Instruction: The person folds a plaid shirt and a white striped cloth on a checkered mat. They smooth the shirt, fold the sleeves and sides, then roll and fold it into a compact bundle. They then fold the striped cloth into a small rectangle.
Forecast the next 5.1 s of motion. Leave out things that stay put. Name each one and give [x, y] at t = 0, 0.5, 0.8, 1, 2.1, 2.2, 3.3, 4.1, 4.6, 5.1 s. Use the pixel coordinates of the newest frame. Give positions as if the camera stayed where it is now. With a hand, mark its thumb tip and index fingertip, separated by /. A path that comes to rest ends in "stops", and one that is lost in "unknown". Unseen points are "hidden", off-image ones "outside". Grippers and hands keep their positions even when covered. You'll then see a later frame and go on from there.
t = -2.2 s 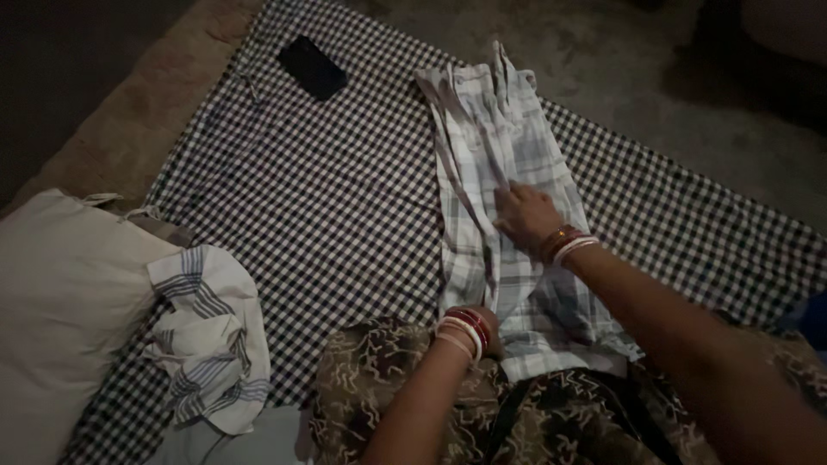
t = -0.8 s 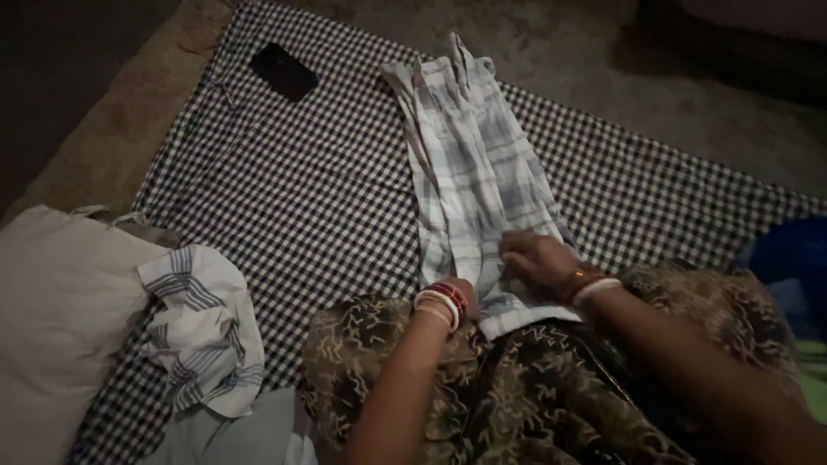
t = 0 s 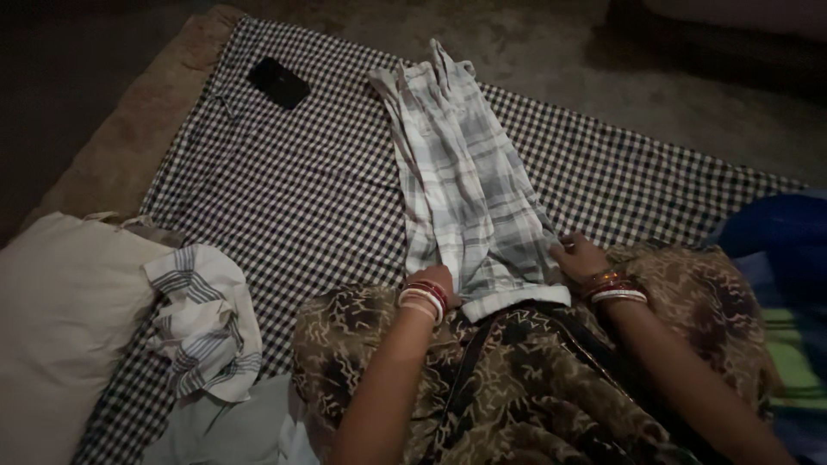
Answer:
grey and white plaid shirt: [465, 187] [466, 189] [468, 190] [469, 191] [468, 192] [470, 192] [470, 190] [472, 179] [467, 170] [481, 215]
left hand: [457, 299]/[438, 293] [456, 307]/[446, 277] [471, 290]/[471, 272] [482, 295]/[482, 282] [480, 321]/[475, 315] [478, 325]/[470, 321] [466, 266]/[455, 259] [472, 248]/[453, 259] [473, 244]/[452, 260] [473, 243]/[461, 251]
right hand: [551, 248]/[566, 240] [542, 264]/[567, 255] [540, 264]/[561, 269] [540, 270]/[562, 278] [548, 284]/[564, 277] [548, 285]/[562, 279] [554, 185]/[552, 197] [447, 74]/[470, 77] [439, 78]/[464, 84] [516, 152]/[481, 162]

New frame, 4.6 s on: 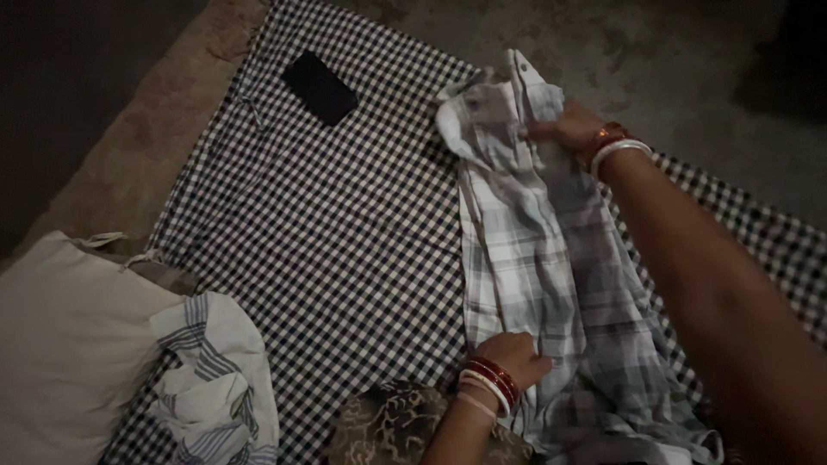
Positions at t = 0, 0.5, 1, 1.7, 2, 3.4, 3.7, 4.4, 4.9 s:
grey and white plaid shirt: [549, 258] [563, 321] [568, 326] [563, 328] [564, 335] [554, 331] [564, 349] [559, 366] [556, 296]
left hand: [551, 361]/[518, 370] [550, 359]/[530, 355] [497, 274]/[493, 306] [500, 353]/[485, 350] [484, 322]/[470, 305] [511, 340]/[516, 320] [525, 414]/[525, 387] [477, 357]/[457, 333] [484, 307]/[452, 299]
right hand: [526, 133]/[554, 136] [619, 244]/[569, 248] [617, 254]/[624, 249] [625, 321]/[625, 293] [650, 315]/[653, 290] [607, 352]/[590, 315] outside/[644, 413] [625, 350]/[610, 325] [566, 193]/[562, 184]

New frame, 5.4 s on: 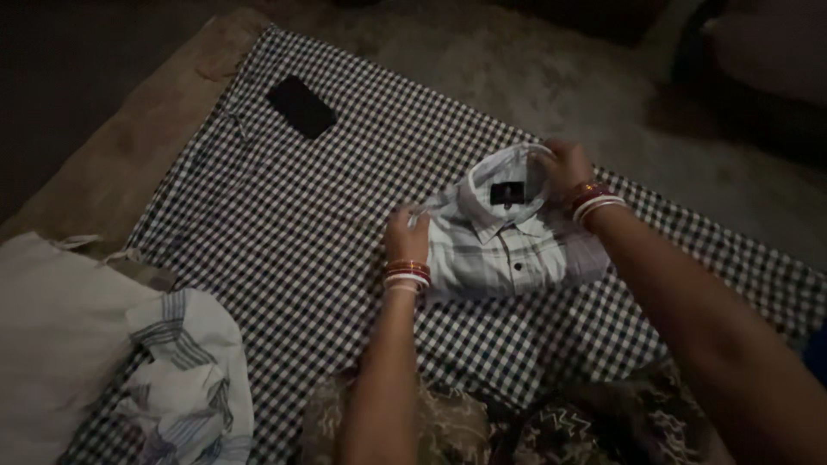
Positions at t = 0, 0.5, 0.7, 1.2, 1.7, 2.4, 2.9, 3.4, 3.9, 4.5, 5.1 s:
grey and white plaid shirt: [507, 236] [505, 239] [508, 243] [504, 240] [503, 239] [509, 252] [509, 252] [509, 252] [512, 252] [540, 227] [487, 287]
left hand: [427, 213]/[418, 207] [433, 201]/[427, 192] [454, 222]/[430, 195] [488, 243]/[454, 213] [487, 241]/[450, 211] [470, 254]/[431, 231] [553, 312]/[542, 263] [540, 316]/[539, 262] [531, 300]/[531, 267] [471, 194]/[464, 193] [428, 254]/[401, 258]
right hand: [535, 156]/[538, 147] [532, 167]/[537, 150] [523, 246]/[530, 226] [510, 243]/[540, 209] [505, 240]/[539, 204] [579, 265]/[592, 240] [606, 290]/[645, 275] stops

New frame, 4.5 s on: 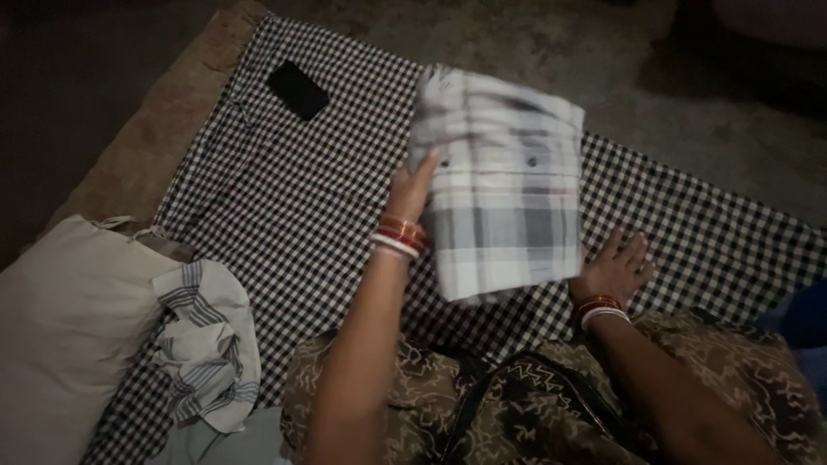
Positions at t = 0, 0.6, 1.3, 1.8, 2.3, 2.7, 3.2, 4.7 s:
grey and white plaid shirt: [501, 183] [468, 248] [469, 245] [469, 248] [470, 242] [466, 242] [463, 243] [287, 218]
left hand: [435, 155]/[435, 158] [413, 218]/[391, 225] [506, 194]/[499, 175] [507, 167]/[502, 174] [488, 141]/[470, 134] [483, 208]/[461, 176] [409, 229]/[397, 248] [306, 265]/[301, 246]

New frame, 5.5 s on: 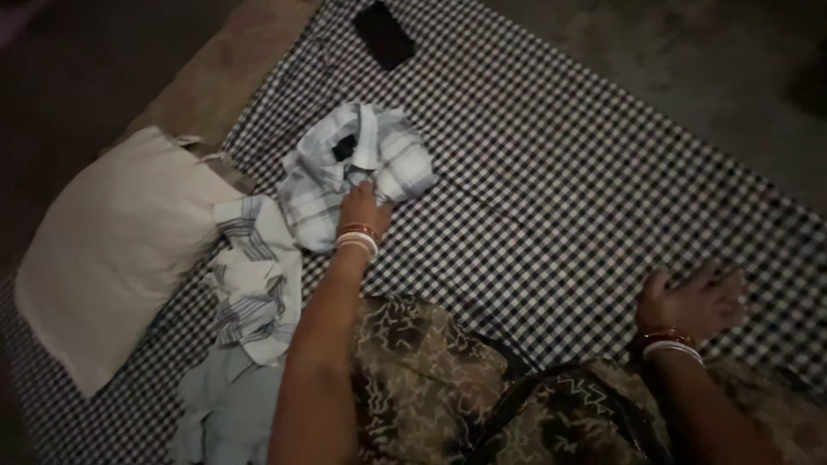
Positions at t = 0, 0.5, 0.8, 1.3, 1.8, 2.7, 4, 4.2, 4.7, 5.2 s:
white cloth with blue stripes: [255, 278] [249, 287] [241, 278] [636, 320] [624, 234] [594, 260] [601, 279] [594, 282] [584, 287] [586, 345]
left hand: [387, 205]/[367, 189] [317, 295]/[297, 305] [260, 288]/[262, 289] [623, 349]/[622, 306] [528, 318]/[516, 291] [552, 327]/[544, 300] [581, 353]/[596, 330] [585, 363]/[594, 346] [580, 342]/[576, 323] [514, 282]/[500, 263]
right hand: [665, 270]/[716, 266] [667, 275]/[721, 273] [674, 277]/[727, 272] [648, 296]/[669, 277] [695, 284]/[690, 283] [611, 329]/[600, 315] [592, 348]/[589, 333] [605, 354]/[606, 338] [685, 351]/[696, 341] [761, 378]/[771, 371]

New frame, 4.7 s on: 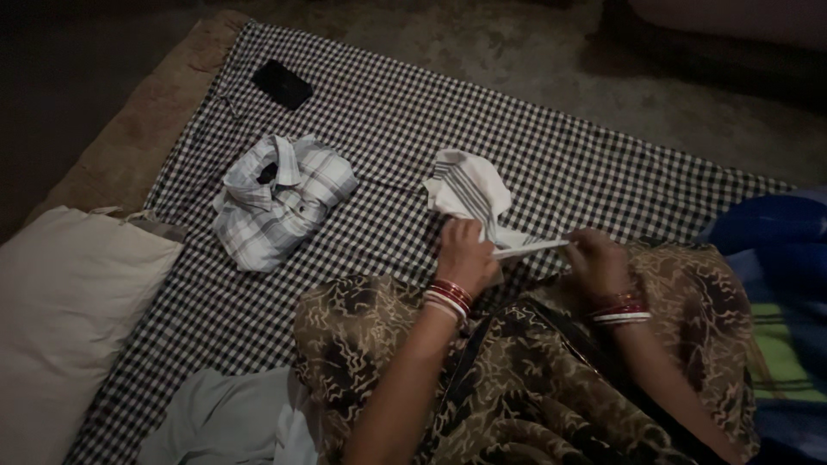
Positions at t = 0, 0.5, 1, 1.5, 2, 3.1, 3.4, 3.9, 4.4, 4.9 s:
white cloth with blue stripes: [472, 200] [481, 232] [570, 233] [560, 238] [536, 239] [500, 188] stops
left hand: [494, 264]/[487, 251] [431, 233]/[417, 222] [408, 230]/[392, 222] [395, 227]/[390, 219] [398, 212]/[401, 216] [376, 237]/[373, 241] [388, 251]/[385, 248] [400, 260]/[392, 252] [396, 259]/[396, 248] [388, 256]/[382, 258]
right hand: [566, 246]/[571, 237] [610, 238]/[615, 232] [726, 208]/[726, 217] [713, 214]/[709, 219] [657, 215]/[658, 209] [631, 221]/[627, 217] [616, 248]/[618, 243] [612, 239]/[617, 229] [602, 251]/[613, 236] [600, 255]/[607, 248]

